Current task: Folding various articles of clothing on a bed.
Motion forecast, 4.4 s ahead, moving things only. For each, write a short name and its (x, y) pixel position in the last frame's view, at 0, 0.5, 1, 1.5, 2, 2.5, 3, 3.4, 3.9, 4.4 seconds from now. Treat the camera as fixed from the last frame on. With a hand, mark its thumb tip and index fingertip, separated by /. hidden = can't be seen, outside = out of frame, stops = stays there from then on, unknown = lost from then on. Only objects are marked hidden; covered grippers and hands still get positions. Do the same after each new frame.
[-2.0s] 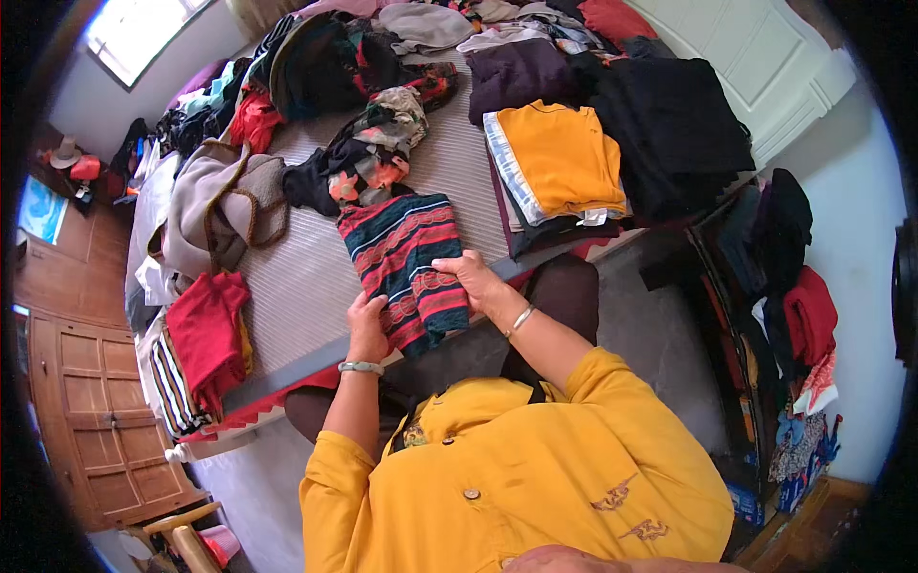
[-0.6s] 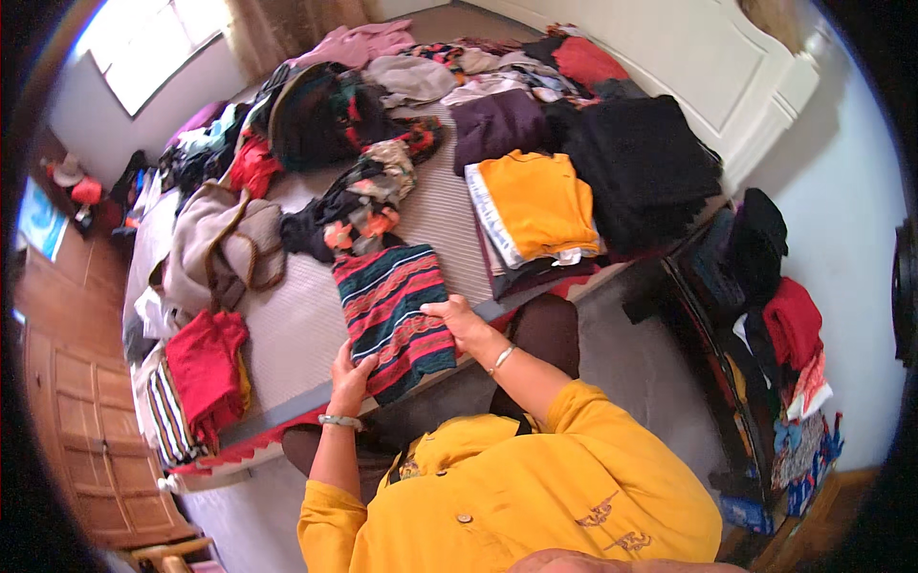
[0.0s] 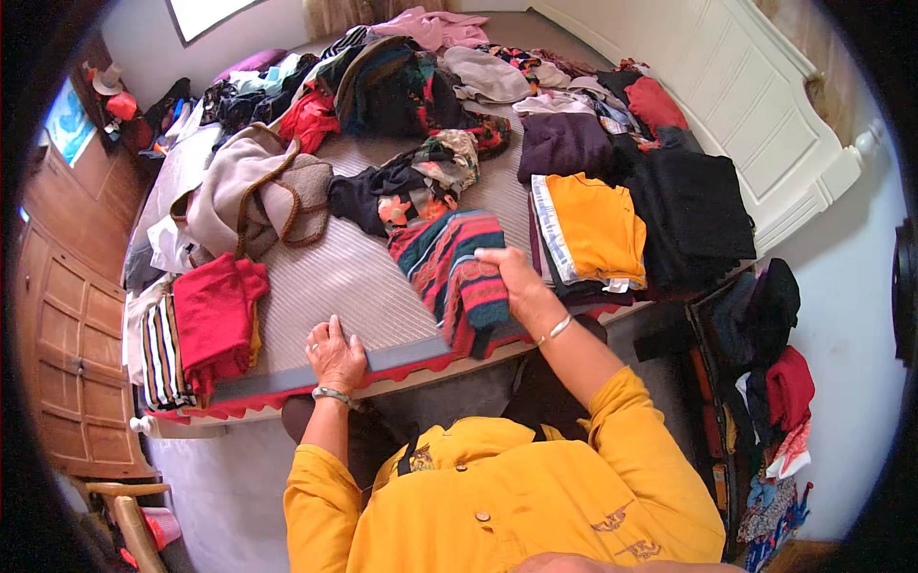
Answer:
red and teal striped garment: (453, 272) (497, 201) (487, 213) (531, 88) (569, 142) stops
black garment with orange flowers: (394, 193) (394, 193) (394, 193) (394, 193) (394, 193) (398, 209) (356, 286) (356, 295) (349, 294) (355, 306)
cream garment with green flowers: (456, 152) (456, 152) (456, 152) (456, 152) (456, 152) (456, 152) (456, 152) (413, 181) (422, 184) (422, 184)
right hand: (481, 251)/(472, 248) (523, 206)/(521, 197) (513, 216)/(514, 211) (549, 63)/(547, 63) (588, 163)/(595, 163) (432, 190)/(428, 182) (402, 351)/(391, 341) (433, 203)/(425, 185) (394, 251)/(389, 230) (381, 322)/(352, 316)

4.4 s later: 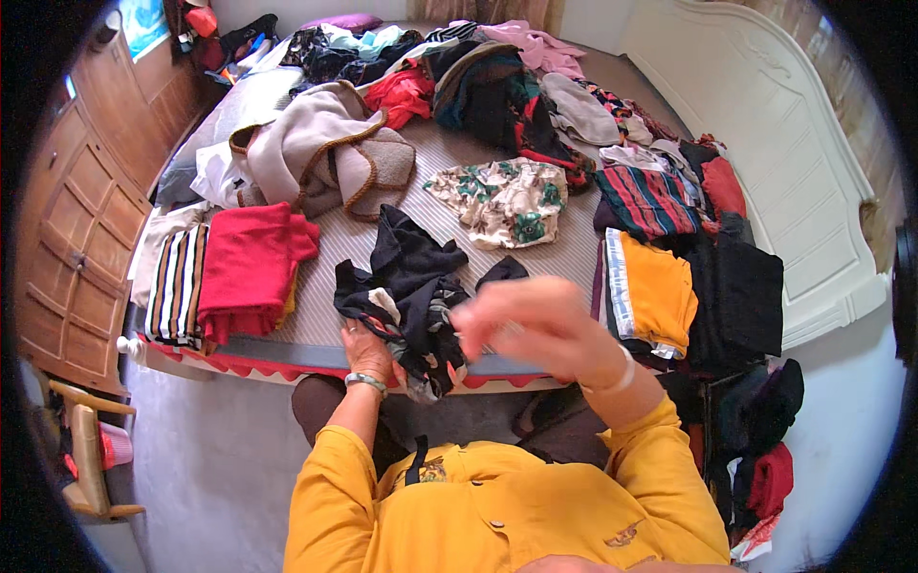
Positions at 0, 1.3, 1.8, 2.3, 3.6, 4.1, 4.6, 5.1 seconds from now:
black garment with orange flowers: (409, 298) (419, 296) (411, 300) (421, 306) (432, 306) (426, 317) (391, 320) (369, 323)
left hand: (387, 333)/(374, 308) (380, 330)/(361, 309) (354, 326)/(343, 311) (351, 310)/(349, 299) (402, 372)/(393, 363) (284, 328)/(293, 312) (293, 371)/(290, 362) (310, 380)/(296, 365)
right hand: (494, 338)/(465, 323) (798, 512)/(783, 497) (477, 310)/(476, 293) (516, 340)/(519, 328) (523, 327)/(529, 317) (530, 323)/(531, 315) (538, 323)/(538, 313) (455, 345)/(448, 322)

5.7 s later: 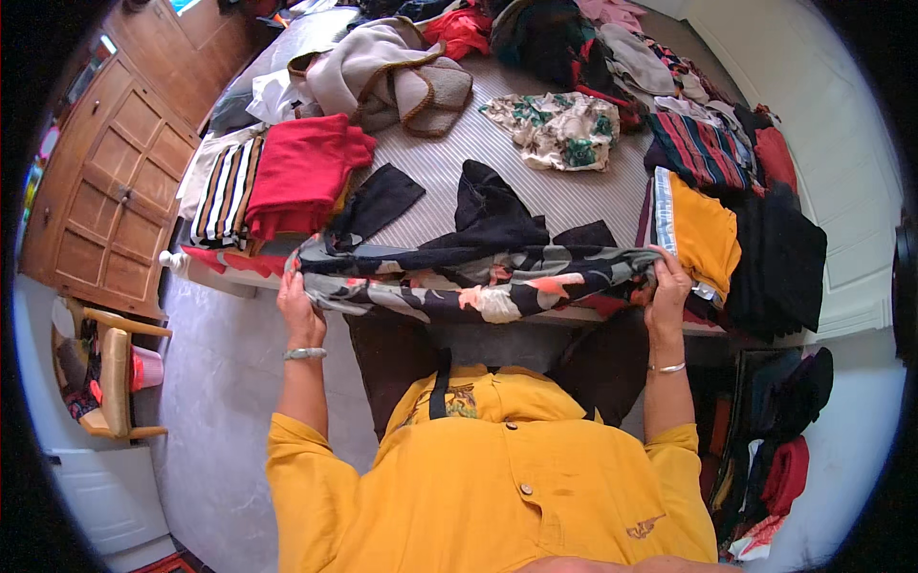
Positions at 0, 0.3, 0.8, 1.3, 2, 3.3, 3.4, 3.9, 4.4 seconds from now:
black garment with orange flowers: (480, 275) (479, 175) (499, 203) (543, 231) (505, 219) (497, 233) (496, 232) (513, 228) (535, 231)
left hand: (301, 270)/(303, 255) (251, 186)/(264, 172) (440, 220)/(429, 189) (486, 208)/(496, 199) (487, 159)/(499, 172) (396, 179)/(409, 161) (397, 178)/(411, 166) (445, 176)/(447, 190) (452, 244)/(464, 212)
right hand: (658, 257)/(651, 243) (686, 199)/(674, 187) (662, 274)/(652, 264) (724, 277)/(714, 257) (541, 238)/(557, 200) (594, 205)/(590, 182) (588, 224)/(583, 194) (616, 191)/(614, 193) (632, 177)/(626, 182)

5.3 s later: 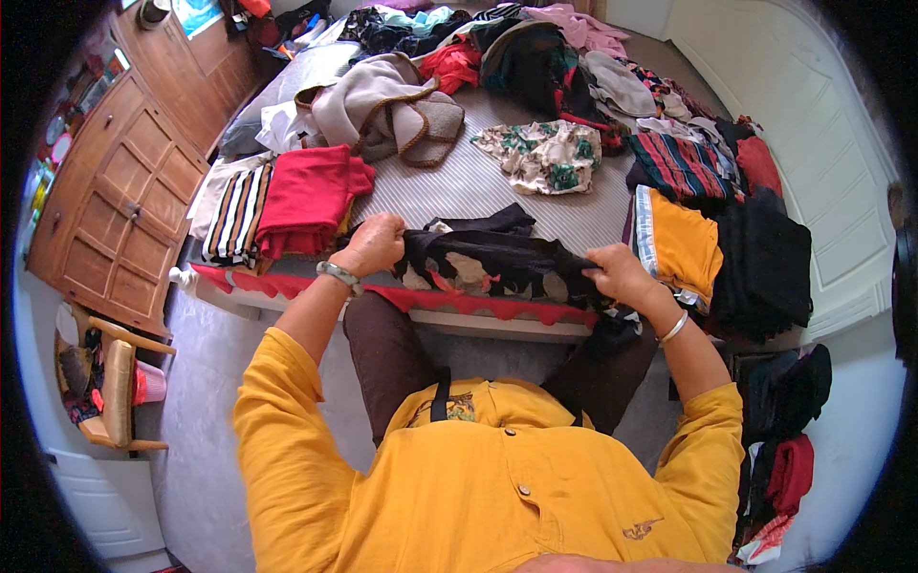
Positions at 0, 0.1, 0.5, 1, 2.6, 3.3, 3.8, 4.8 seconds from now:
black garment with orange flowers: (492, 265) (493, 258) (512, 118) (512, 141) (514, 240) (452, 186) (456, 238) (468, 311)
left hand: (401, 232)/(402, 233) (405, 223)/(405, 231) outside outside/(339, 6) (508, 149)/(544, 84) (390, 82)/(476, 33) (340, 115)/(398, 71) (372, 223)/(432, 213)
right hand: (588, 271)/(586, 260) (598, 255)/(592, 248) (700, 66)/(691, 56) (729, 33)/(720, 24) (541, 138)/(547, 122) (515, 301)/(527, 281) (545, 336)/(542, 316) (527, 290)/(515, 269)

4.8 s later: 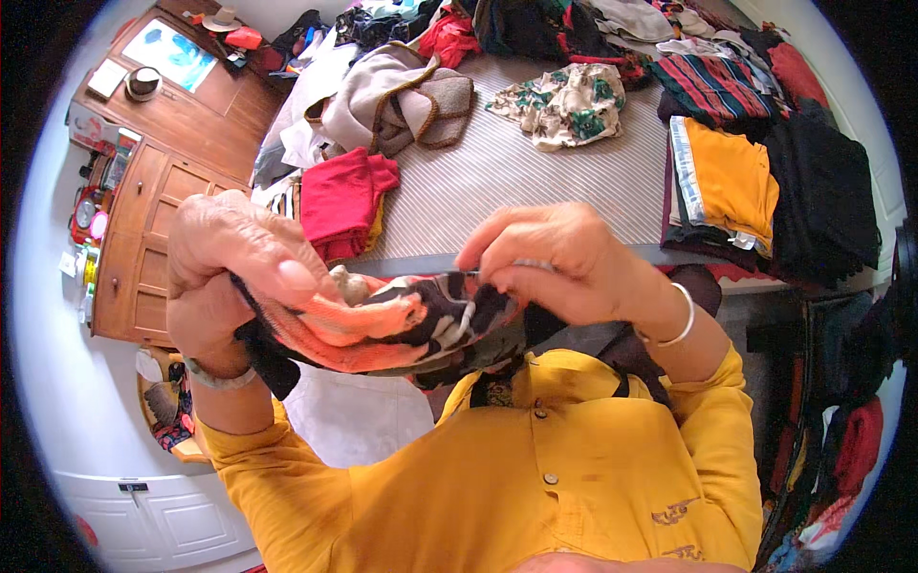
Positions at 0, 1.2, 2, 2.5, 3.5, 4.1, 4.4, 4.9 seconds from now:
black garment with orange flowers: (402, 327) (378, 263) (363, 249) (352, 254) (354, 221) (337, 221) (336, 225) (392, 199)
left hand: (248, 294)/(288, 271) (237, 155)/(276, 112) (198, 166)/(235, 107) (190, 174)/(222, 122) (180, 105)/(211, 67) (165, 103)/(193, 60) (175, 114)/(204, 71) (201, 140)/(218, 111)
right hand: (511, 277)/(492, 257) (524, 291)/(480, 278) (491, 310)/(461, 278) (511, 273)/(488, 259) (516, 287)/(504, 269) (497, 309)/(499, 292) (521, 280)/(526, 282) (624, 221)/(613, 219)

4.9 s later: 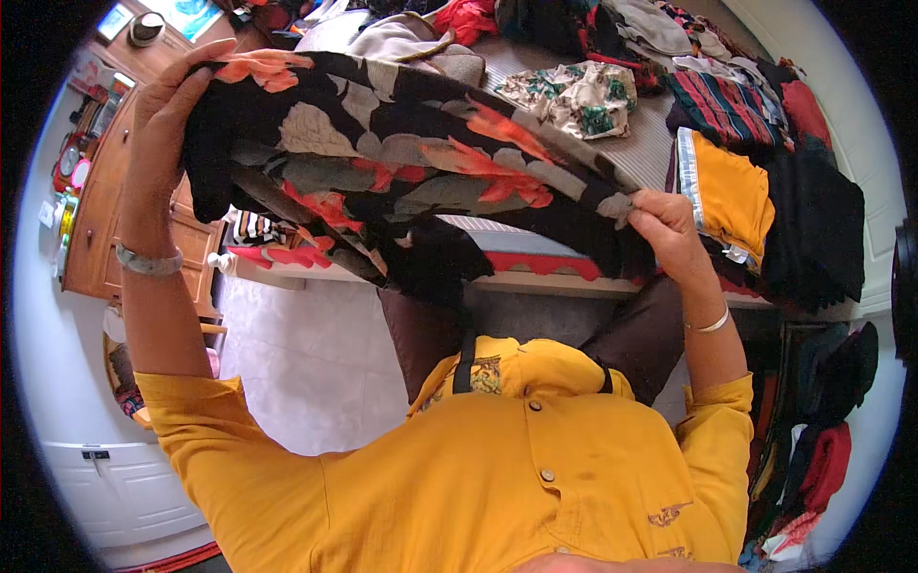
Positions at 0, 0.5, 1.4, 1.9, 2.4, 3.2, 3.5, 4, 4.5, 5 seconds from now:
black garment with orange flowers: (409, 158) (387, 180) (376, 203) (355, 242) (562, 130) (550, 149) stops
left hand: (205, 70)/(229, 42) (179, 56)/(209, 26) (175, 102)/(193, 70) (135, 116)/(140, 117) (515, 15)/outside (445, 247)/(430, 236) (429, 234)/(423, 232) (422, 246)/(420, 246) (433, 237)/(429, 248) (419, 222)/(421, 227)
right hand: (632, 216)/(621, 213) (595, 247)/(594, 254) (587, 266)/(581, 261) (595, 318)/(552, 236) (684, 271)/(679, 248) (688, 299)/(685, 288) (688, 296)/(684, 286) (689, 295)/(685, 286) (688, 296)/(684, 285) (693, 283)/(687, 275)

